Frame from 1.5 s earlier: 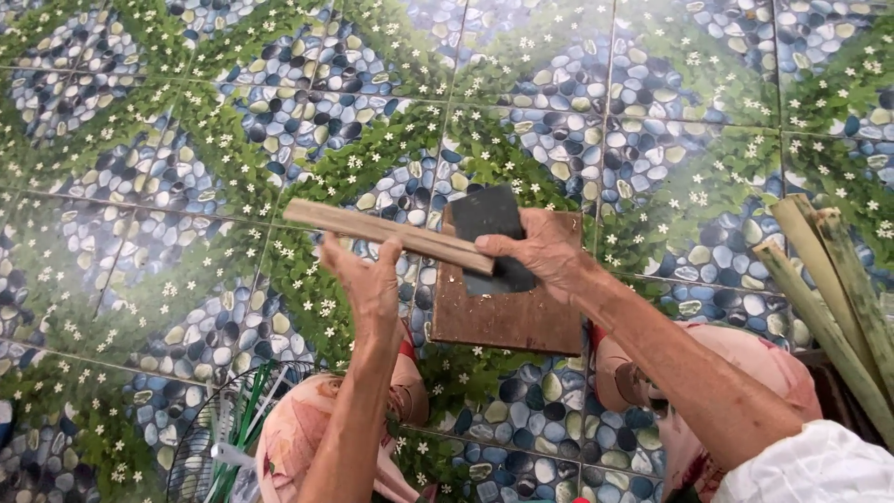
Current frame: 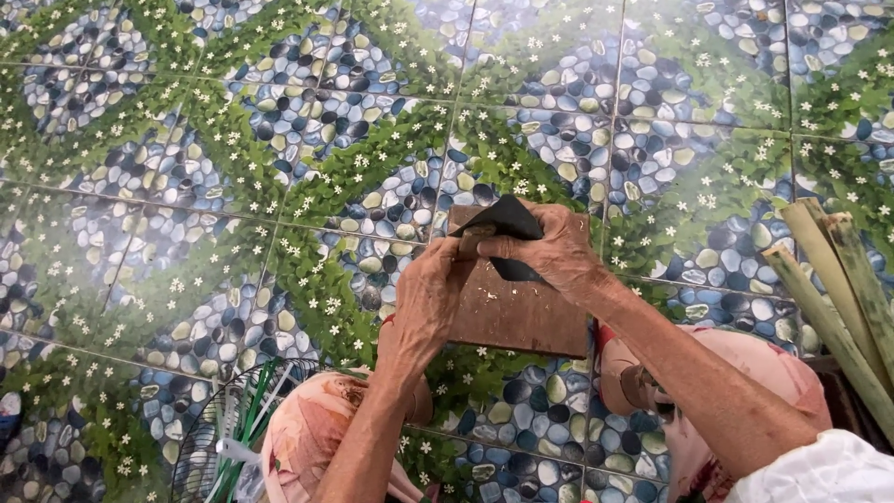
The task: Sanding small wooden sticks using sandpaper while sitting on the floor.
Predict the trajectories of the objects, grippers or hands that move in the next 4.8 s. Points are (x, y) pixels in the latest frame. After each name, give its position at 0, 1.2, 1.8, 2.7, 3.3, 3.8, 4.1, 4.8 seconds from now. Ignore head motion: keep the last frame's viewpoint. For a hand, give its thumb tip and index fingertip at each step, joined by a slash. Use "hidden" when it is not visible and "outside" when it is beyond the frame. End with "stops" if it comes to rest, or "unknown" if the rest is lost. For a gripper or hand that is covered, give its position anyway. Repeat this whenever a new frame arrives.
flat wooden stick: (454, 251) (481, 238) (476, 251) (475, 256) (475, 257) (470, 253) (476, 262) (471, 249)
black sandpaper sheet: (506, 235) (568, 176) (541, 206) (541, 212) (539, 213) (537, 210) (534, 209) (541, 201)
left hand: (470, 257)/(472, 256) (489, 263)/(473, 271) (487, 262)/(486, 274) (487, 262)/(473, 286) (495, 264)/(476, 283) (487, 259)/(474, 286) (501, 267)/(479, 277) (483, 244)/(485, 277)
right hand: (475, 250)/(477, 227) (545, 169)/(558, 158) (528, 202)/(532, 192) (524, 211)/(528, 195) (510, 207)/(523, 193) (514, 201)/(520, 192) (501, 202)/(522, 197) (522, 193)/(533, 179)

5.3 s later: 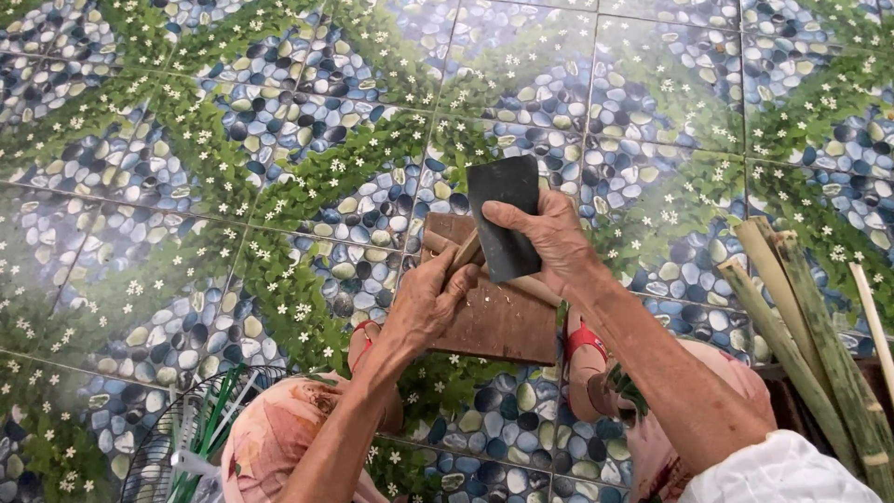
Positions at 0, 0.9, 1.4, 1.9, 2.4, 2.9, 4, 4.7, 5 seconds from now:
left hand: (474, 267)/(468, 286) (465, 263)/(461, 290) (467, 268)/(464, 299) (460, 271)/(459, 303) (457, 260)/(456, 292) (460, 259)/(456, 290) (465, 257)/(463, 286) stops
right hand: (488, 209)/(496, 206) (491, 213)/(497, 211) (498, 216)/(504, 220) (501, 215)/(507, 220) (493, 216)/(499, 212) (485, 210)/(494, 203) stops

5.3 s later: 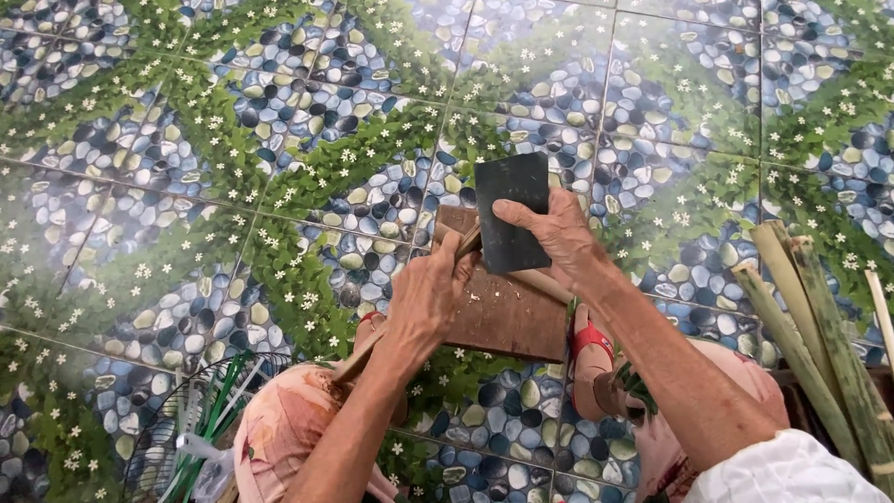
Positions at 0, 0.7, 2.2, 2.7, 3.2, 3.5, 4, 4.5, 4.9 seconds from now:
flat wooden stick: (423, 284) (416, 290) (420, 295) (443, 266) (430, 282) (447, 258) stops
black sandpaper sheet: (513, 212) (517, 214) (512, 213) (534, 201) (525, 198) (523, 199) (523, 199) (526, 202) (532, 201)
left hand: (471, 250)/(461, 260) (461, 255)/(458, 259) (467, 269)/(463, 248) (465, 260)/(460, 195) (477, 252)/(482, 238) (479, 247)/(477, 259) (480, 247)/(478, 263) (470, 246)/(476, 266) (470, 241)/(476, 265)
right hand: (488, 201)/(499, 202) (488, 206)/(502, 207) (491, 201)/(505, 206) (517, 195)/(524, 192) (506, 200)/(511, 198) (509, 200)/(511, 196) (513, 197)/(515, 190) (509, 198)/(513, 186) (517, 200)/(522, 190)

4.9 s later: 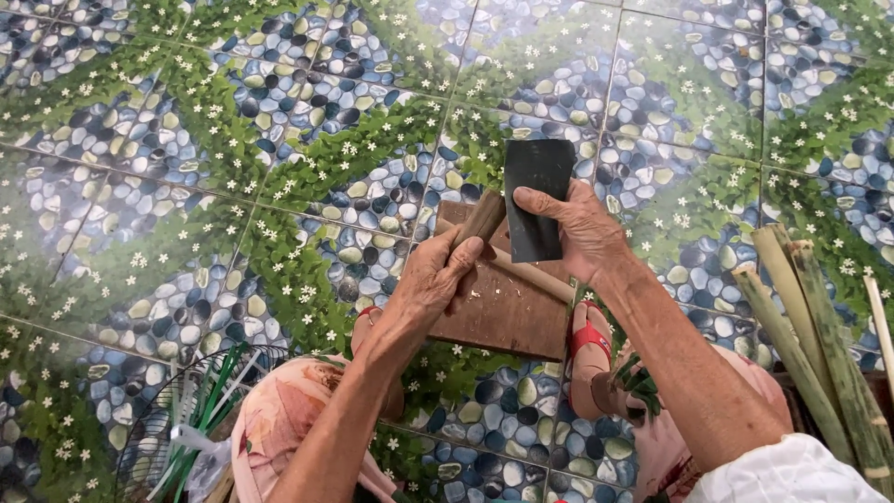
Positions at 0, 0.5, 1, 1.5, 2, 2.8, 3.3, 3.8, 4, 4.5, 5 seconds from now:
flat wooden stick: (450, 251) (454, 261) (452, 263) (450, 270) (440, 284) (441, 270) stops
black sandpaper sheet: (538, 200) (531, 202) (526, 208) (526, 209) (520, 210) (527, 206) (533, 207) stops
left hand: (475, 238)/(481, 262) (484, 246)/(481, 273) (487, 250)/(482, 267) (489, 254)/(486, 273) (488, 255)/(481, 268) (483, 244)/(476, 254) (481, 243)/(471, 247) stops
right hand: (523, 198)/(528, 188) (509, 201)/(519, 192) (506, 203)/(514, 196) (505, 203)/(515, 196) (498, 205)/(509, 201) (508, 200)/(514, 189) (509, 201)/(518, 192) stops

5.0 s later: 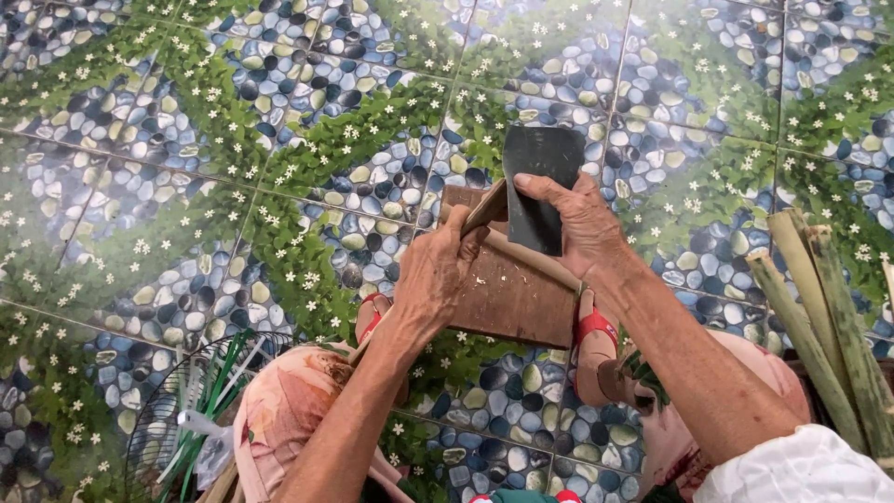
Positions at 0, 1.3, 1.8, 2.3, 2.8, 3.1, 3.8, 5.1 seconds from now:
left hand: (485, 227)/(473, 232) (485, 224)/(476, 227) (488, 226)/(477, 226) (486, 225)/(476, 225) (489, 225)/(476, 225) (489, 223)/(476, 226) (490, 223)/(481, 234) (483, 230)/(485, 256)

